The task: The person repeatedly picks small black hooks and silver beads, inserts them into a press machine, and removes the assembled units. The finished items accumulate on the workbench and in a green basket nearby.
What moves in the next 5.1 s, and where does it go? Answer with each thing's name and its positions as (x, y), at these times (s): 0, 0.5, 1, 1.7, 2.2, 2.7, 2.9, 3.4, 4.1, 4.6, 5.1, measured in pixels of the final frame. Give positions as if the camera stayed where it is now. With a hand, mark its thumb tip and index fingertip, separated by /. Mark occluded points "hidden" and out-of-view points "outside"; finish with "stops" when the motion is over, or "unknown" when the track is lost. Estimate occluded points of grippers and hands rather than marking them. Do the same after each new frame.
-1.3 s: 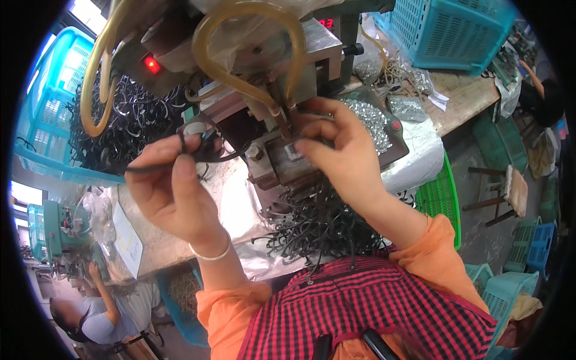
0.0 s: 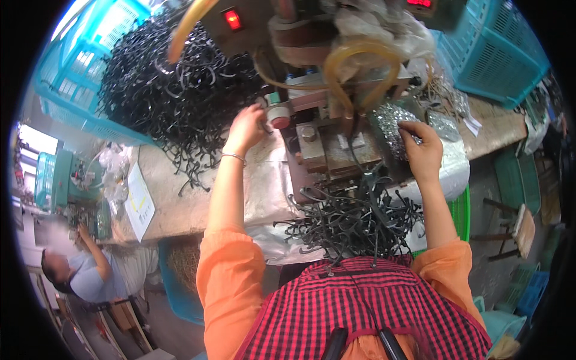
black plastic eyeglass frame: (263, 117) (244, 142) (263, 114) (359, 164) (364, 191) (364, 191) (364, 191) hidden hidden hidden hidden
black plastic eyeglass frame: hidden hidden hidden hidden (246, 141) (244, 143) (252, 151) (278, 147) (343, 183) (357, 193) (357, 193)
black plastic eyeglass frame: hidden hidden hidden hidden hidden hidden hidden hidden hidden (219, 155) (244, 151)
left hand: (260, 128)/(264, 116) (235, 142)/(233, 138) (238, 120)/(224, 107) (356, 187)/(372, 183) (246, 125)/(234, 129) (239, 131)/(239, 131) (240, 140)/(237, 139) (285, 157)/(271, 150) (347, 210)/(350, 200) (222, 164)/(224, 155) (243, 145)/(238, 140)
right hand: (406, 134)/(404, 126) (379, 130)/(377, 123) (354, 136)/(358, 101) (398, 136)/(402, 133) (404, 123)/(407, 119) (407, 145)/(405, 137) (362, 131)/(370, 108) (363, 153)/(368, 113) (411, 134)/(411, 129) (415, 139)/(416, 131) (361, 130)/(367, 109)

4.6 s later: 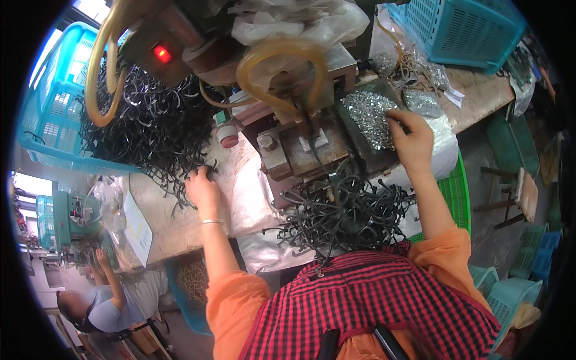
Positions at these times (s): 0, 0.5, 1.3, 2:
black plastic eyeglass frame: (203, 170) (223, 164) (329, 163) (347, 188)
left hand: (206, 180)/(207, 170) (217, 161)/(211, 157) (337, 189)/(339, 186) (196, 171)/(199, 166)
right hand: (391, 122)/(391, 115) (325, 127)/(328, 103) (381, 129)/(383, 123) (377, 114)/(376, 110)

